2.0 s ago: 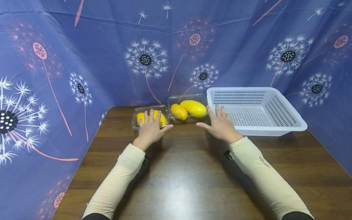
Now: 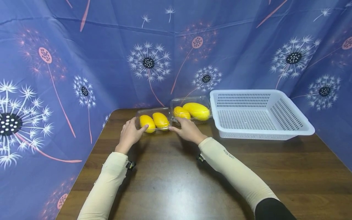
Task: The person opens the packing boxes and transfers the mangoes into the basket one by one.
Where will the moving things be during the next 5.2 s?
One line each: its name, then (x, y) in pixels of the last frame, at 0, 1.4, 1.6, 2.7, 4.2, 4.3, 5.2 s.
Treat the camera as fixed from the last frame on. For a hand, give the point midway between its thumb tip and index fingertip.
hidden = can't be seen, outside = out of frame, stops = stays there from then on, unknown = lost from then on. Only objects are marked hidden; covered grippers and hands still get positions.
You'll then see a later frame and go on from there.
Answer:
clear plastic clamshell box: (154, 120) (154, 121) (154, 121) (154, 121) (151, 125) (151, 125) (162, 129)
yellow mango: (161, 120) (160, 120) (160, 120) (160, 120) (158, 124) (158, 124) (170, 129)
left hand: (143, 121) (139, 123) (140, 123) (140, 123) (135, 129) (135, 130) (147, 135)
right hand: (175, 123) (170, 122) (170, 122) (170, 123) (169, 127) (170, 128) (184, 134)

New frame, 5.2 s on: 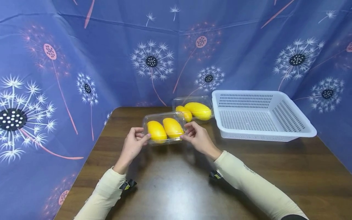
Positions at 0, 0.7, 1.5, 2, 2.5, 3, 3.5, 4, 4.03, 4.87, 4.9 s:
clear plastic clamshell box: (164, 128) (176, 138) (181, 142) stops
yellow mango: (173, 128) (184, 138) (189, 142) stops
left hand: (149, 133) (162, 142) (168, 146) (167, 147) (165, 148) (166, 154) (172, 157) (181, 158) (182, 158) (198, 157) (198, 157)
right hand: (186, 133) (198, 145) (203, 150) (203, 151) (205, 154) (203, 157) stops

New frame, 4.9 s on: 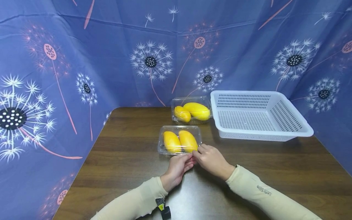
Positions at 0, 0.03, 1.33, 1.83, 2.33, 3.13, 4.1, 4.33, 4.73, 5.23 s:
right hand: (201, 156) (200, 156) (201, 154) (200, 154) (200, 153) (199, 154) (203, 142) (204, 143) (203, 146) (202, 147)

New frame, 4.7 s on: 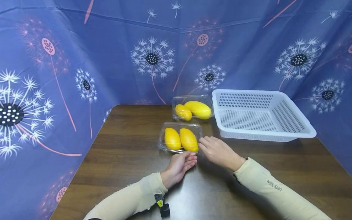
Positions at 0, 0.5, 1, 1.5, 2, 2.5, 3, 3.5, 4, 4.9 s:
left hand: (197, 154) (196, 154) (191, 153) (187, 153) (182, 153) stops
right hand: (205, 146) (203, 147) (204, 147) (204, 147) (207, 147) (209, 149) (199, 151) (190, 149) (185, 150) (181, 146)

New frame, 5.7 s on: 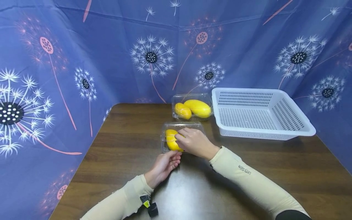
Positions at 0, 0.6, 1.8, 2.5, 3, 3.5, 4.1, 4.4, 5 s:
yellow mango: (189, 138) (189, 139) (192, 143) stops
left hand: (182, 154) (183, 155) (174, 155) (167, 145) (166, 139) stops
right hand: (180, 140) (186, 140) (189, 136) (190, 134) (189, 132) (190, 130) (192, 125) (194, 118) (198, 107)

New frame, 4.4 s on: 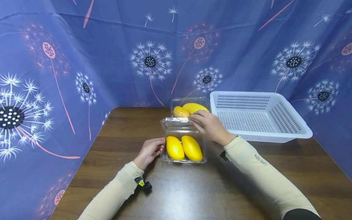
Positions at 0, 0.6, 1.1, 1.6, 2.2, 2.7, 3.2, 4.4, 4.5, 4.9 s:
right hand: (192, 121) (196, 110) (193, 108) (192, 112) (193, 116) (194, 124) (194, 130) (190, 145) stops

